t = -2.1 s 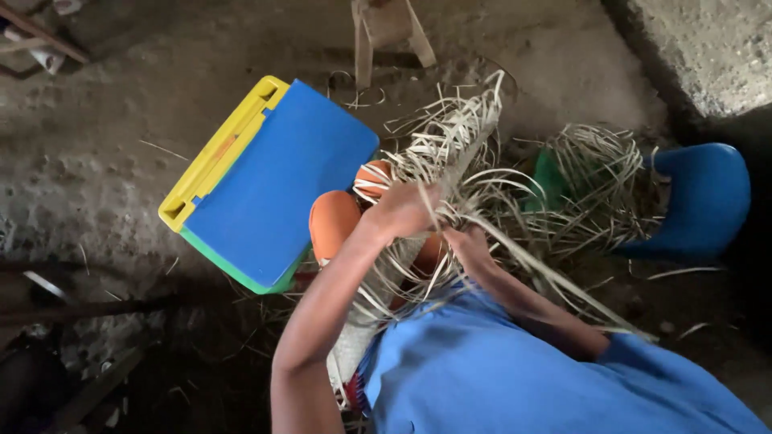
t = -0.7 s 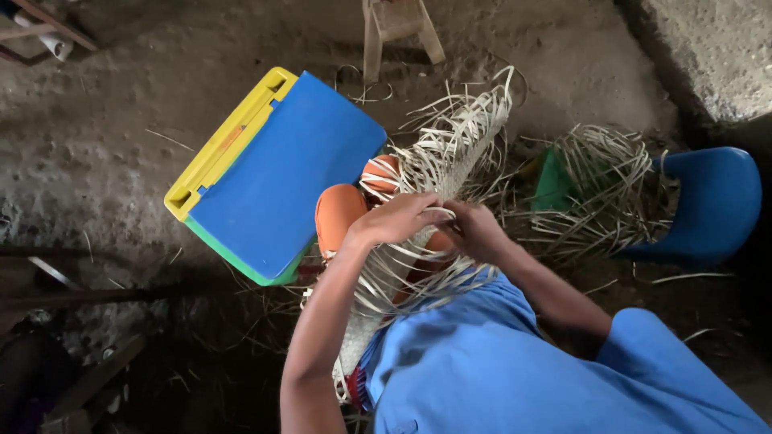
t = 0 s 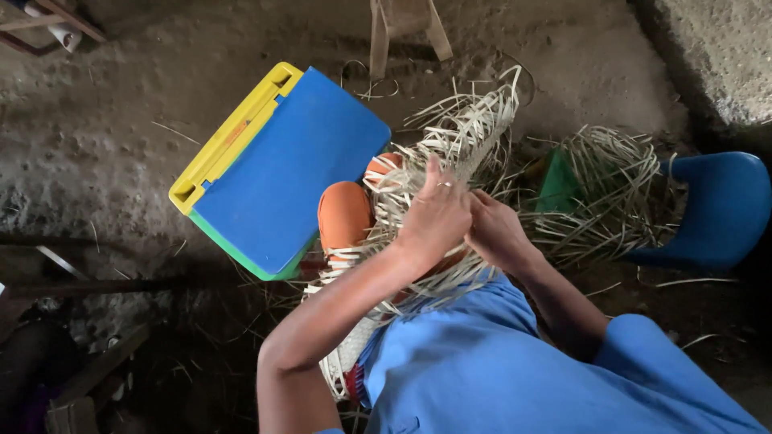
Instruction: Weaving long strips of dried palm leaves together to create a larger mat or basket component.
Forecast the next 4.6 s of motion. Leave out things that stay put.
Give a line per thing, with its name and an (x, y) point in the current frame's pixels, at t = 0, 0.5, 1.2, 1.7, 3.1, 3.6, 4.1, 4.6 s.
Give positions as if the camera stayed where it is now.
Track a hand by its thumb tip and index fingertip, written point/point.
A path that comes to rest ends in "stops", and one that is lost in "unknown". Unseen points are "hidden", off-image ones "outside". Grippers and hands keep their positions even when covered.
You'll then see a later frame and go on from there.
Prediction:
left hand: (452, 202)/(453, 198) (368, 129)/(355, 104) (311, 91)/(318, 99) (361, 104)/(359, 114) (403, 139)/(411, 133) (385, 92)/(364, 90) (414, 189)/(412, 191) (403, 220)/(402, 226)
right hand: (459, 221)/(455, 208) (467, 229)/(482, 233) (453, 225)/(463, 222) (449, 219)/(444, 226) (452, 227)/(461, 243) (449, 256)/(453, 248) (432, 254)/(420, 243) (429, 247)/(425, 239)

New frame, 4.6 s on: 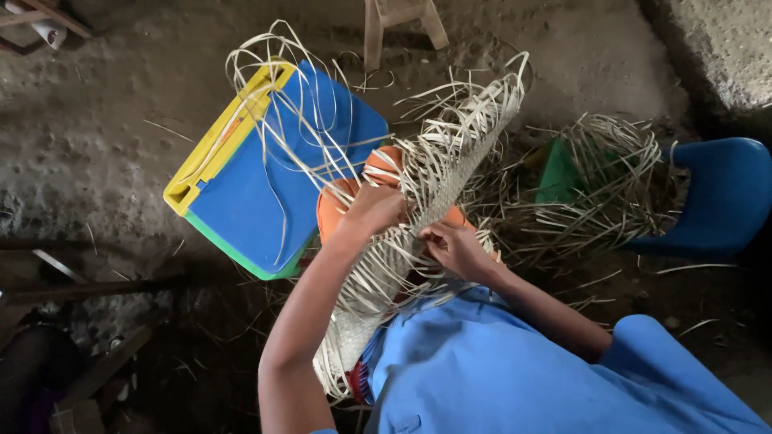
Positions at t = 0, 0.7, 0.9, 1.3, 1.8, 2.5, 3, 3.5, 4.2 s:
partly woven palm leaf mat with long loose strips: (425, 215) (421, 215) (423, 217) (418, 218) (422, 221) (413, 223) (414, 221) (415, 226) (418, 229)
left hand: (400, 216)/(399, 222) (414, 210)/(415, 200) (364, 148)/(360, 152) (417, 214)/(426, 213) (491, 300)/(510, 291) (89, 296)/(89, 269) (338, 250)/(328, 234) (387, 238)/(375, 235) (373, 249)/(384, 240)
right hand: (427, 243)/(422, 235) (413, 217)/(411, 210) (417, 227)/(418, 225) (444, 176)/(412, 207) (423, 205)/(418, 199) (422, 184)/(413, 188) (385, 201)/(379, 190) (373, 200)/(392, 213) unknown

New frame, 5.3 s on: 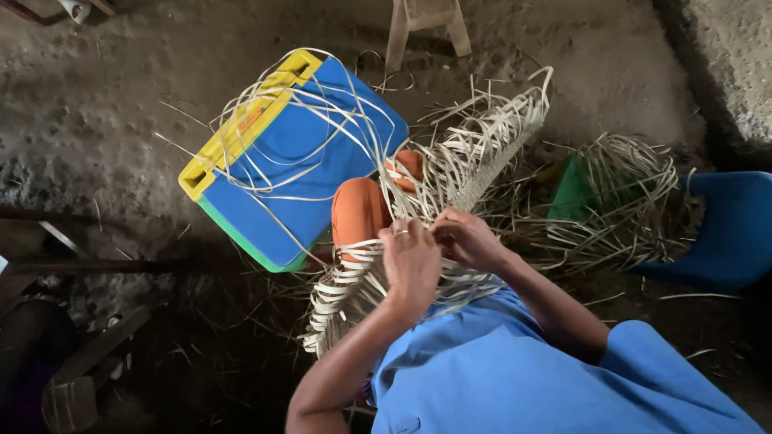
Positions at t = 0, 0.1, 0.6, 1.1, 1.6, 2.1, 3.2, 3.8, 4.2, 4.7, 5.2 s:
left hand: (422, 251)/(417, 244) (411, 249)/(408, 245) (94, 295)/(56, 309) (396, 236)/(384, 236) (389, 250)/(385, 255) (381, 247)/(384, 249) (377, 244)/(377, 247) (386, 242)/(383, 251) (391, 242)/(385, 250) (389, 246)/(389, 257) (391, 250)/(391, 249)
right hand: (437, 238)/(432, 237) (435, 238)/(432, 236) (436, 233)/(431, 230) (430, 238)/(425, 232) (422, 210)/(419, 205) (391, 231)/(394, 234) (396, 259)/(400, 265) (405, 246)/(399, 242) (399, 262)/(405, 269) (403, 241)/(408, 251) (403, 238)/(406, 240)

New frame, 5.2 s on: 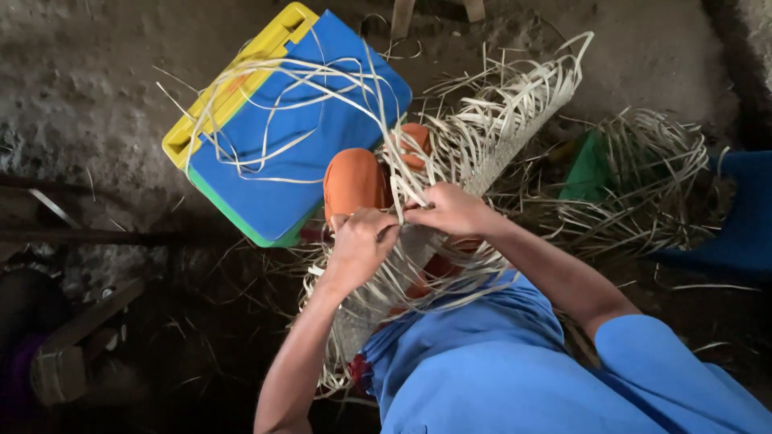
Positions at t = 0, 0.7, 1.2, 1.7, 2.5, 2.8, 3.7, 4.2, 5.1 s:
right hand: (409, 220)/(412, 222) (412, 250)/(414, 242) (423, 248)/(416, 234) (424, 228)/(421, 225) (425, 199)/(427, 218) (415, 220)/(418, 220) (412, 252)/(419, 252) (425, 233)/(424, 228) (428, 197)/(428, 208)

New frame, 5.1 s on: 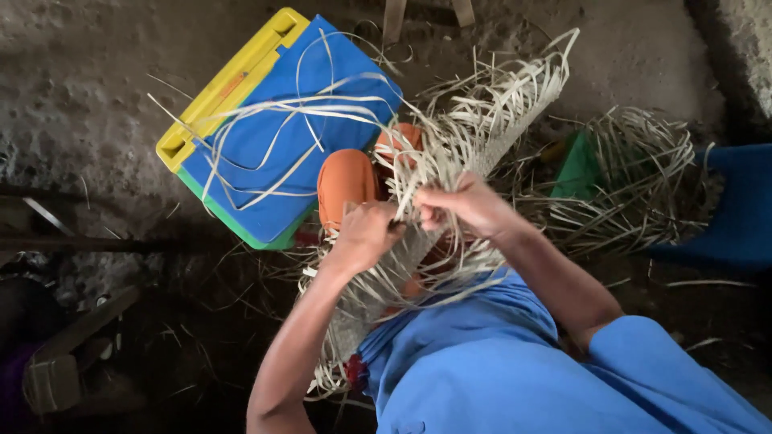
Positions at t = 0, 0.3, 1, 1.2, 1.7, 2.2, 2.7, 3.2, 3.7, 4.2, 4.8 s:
left hand: (399, 229)/(390, 233) (403, 229)/(390, 232) (408, 218)/(399, 232) (407, 219)/(397, 230) (405, 218)/(392, 229) (409, 217)/(394, 233) (411, 224)/(408, 229) (409, 227)/(403, 231) (407, 225)/(402, 227) (418, 217)/(410, 224) (415, 223)/(401, 228)
right hand: (422, 197)/(422, 208) (416, 216)/(419, 215) (412, 241)/(422, 241) (418, 243)/(419, 242) (468, 261)/(441, 238) (425, 235)/(429, 235) (428, 232)/(428, 242) (442, 191)/(441, 196) (421, 216)/(422, 207) (426, 240)/(426, 238) (429, 234)/(447, 221)

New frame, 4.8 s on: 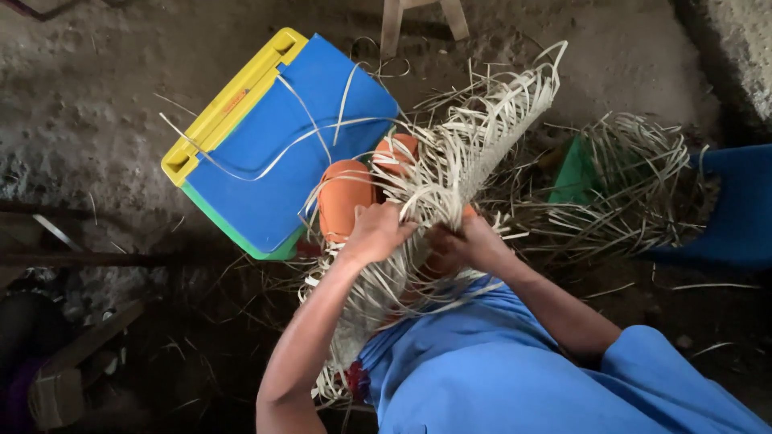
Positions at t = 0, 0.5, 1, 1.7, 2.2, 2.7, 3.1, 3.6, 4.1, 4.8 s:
left hand: (414, 230)/(400, 235) (418, 228)/(407, 235) (413, 231)/(403, 230) (413, 228)/(398, 233) (426, 225)/(406, 228) (417, 224)/(401, 227) (424, 227)/(404, 228) (423, 232)/(406, 235) (421, 229)/(404, 233) (429, 228)/(416, 231)
right hand: (428, 240)/(446, 228) (424, 244)/(427, 243) (440, 198)/(442, 198) (420, 215)/(428, 210) (428, 242)/(436, 225) (453, 228)/(449, 222) (429, 242)/(453, 256) (439, 193)/(446, 204) (432, 213)/(445, 222) (435, 243)/(440, 236)

